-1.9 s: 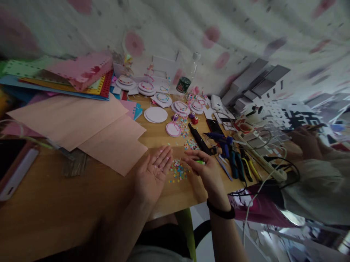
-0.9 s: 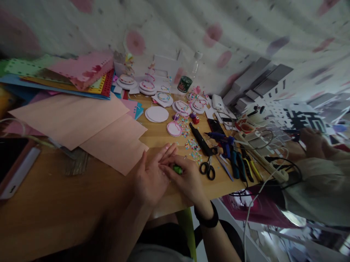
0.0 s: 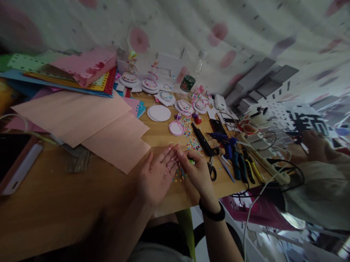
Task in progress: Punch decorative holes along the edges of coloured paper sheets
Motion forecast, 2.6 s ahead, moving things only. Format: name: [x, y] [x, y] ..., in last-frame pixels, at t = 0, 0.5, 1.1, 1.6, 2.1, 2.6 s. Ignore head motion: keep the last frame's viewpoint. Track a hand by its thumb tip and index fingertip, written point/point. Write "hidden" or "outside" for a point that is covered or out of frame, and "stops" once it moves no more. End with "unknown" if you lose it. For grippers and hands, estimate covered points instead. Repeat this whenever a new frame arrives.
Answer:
small green paper punch: [192, 162] [190, 170] [209, 175] [214, 179] [219, 181] [220, 182]
left hand: [152, 148]/[170, 143] [152, 147]/[168, 140] [165, 151]/[170, 140] [176, 159]/[167, 138] [167, 159]/[161, 150] [152, 162]/[156, 155]
right hand: [178, 151]/[179, 165] [174, 165]/[174, 166] [197, 161]/[194, 170] [208, 164]/[200, 172] [214, 166]/[205, 175] [214, 165]/[206, 175]

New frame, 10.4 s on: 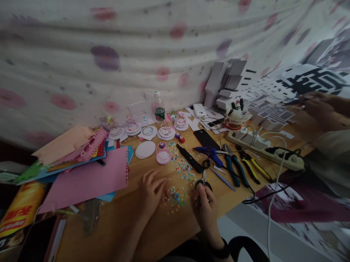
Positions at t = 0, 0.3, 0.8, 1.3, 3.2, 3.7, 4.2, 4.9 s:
left hand: [162, 180]/[166, 179] [159, 179]/[163, 176] [158, 187]/[171, 179] [153, 181]/[158, 175] unknown

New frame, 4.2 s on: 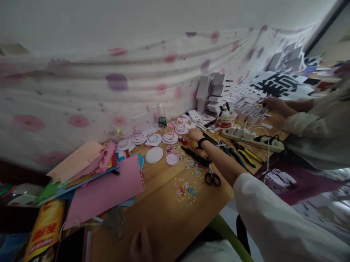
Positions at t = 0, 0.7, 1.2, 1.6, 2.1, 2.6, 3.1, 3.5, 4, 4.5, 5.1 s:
left hand: [145, 224]/[146, 236] [143, 221]/[149, 228] [173, 199]/[174, 188] [171, 191]/[169, 183] [171, 187]/[171, 179] [171, 191]/[175, 190] [173, 192]/[181, 188] [166, 190]/[172, 184] [161, 194]/[171, 187] [168, 192]/[179, 191] [170, 193]/[179, 190]
right hand: [185, 136]/[188, 134] [187, 135]/[189, 135] [209, 160]/[209, 178] [217, 172]/[213, 191] [215, 176]/[213, 195] [215, 175]/[213, 194] [213, 174]/[213, 194] stops

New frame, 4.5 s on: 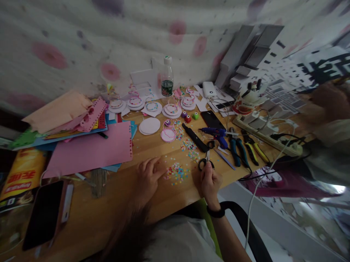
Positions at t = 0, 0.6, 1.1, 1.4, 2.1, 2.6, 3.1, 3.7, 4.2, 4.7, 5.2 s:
left hand: [155, 169]/[167, 170] [157, 169]/[168, 169] [149, 168]/[162, 166] [148, 169]/[160, 164] [145, 168]/[155, 158] [145, 172]/[157, 164] [145, 172]/[157, 165] [159, 176]/[166, 173] [156, 179]/[156, 182] [164, 181]/[167, 175] [162, 180]/[164, 175]

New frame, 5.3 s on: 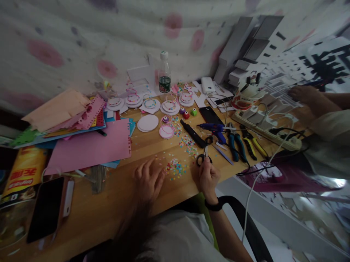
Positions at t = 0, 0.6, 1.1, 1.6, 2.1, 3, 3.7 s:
left hand: [160, 175]/[162, 168] [161, 165]/[159, 154] [163, 163]/[162, 153] [162, 171]/[165, 172] [164, 175]/[166, 174] [161, 177]/[163, 173] [161, 176]/[162, 173]

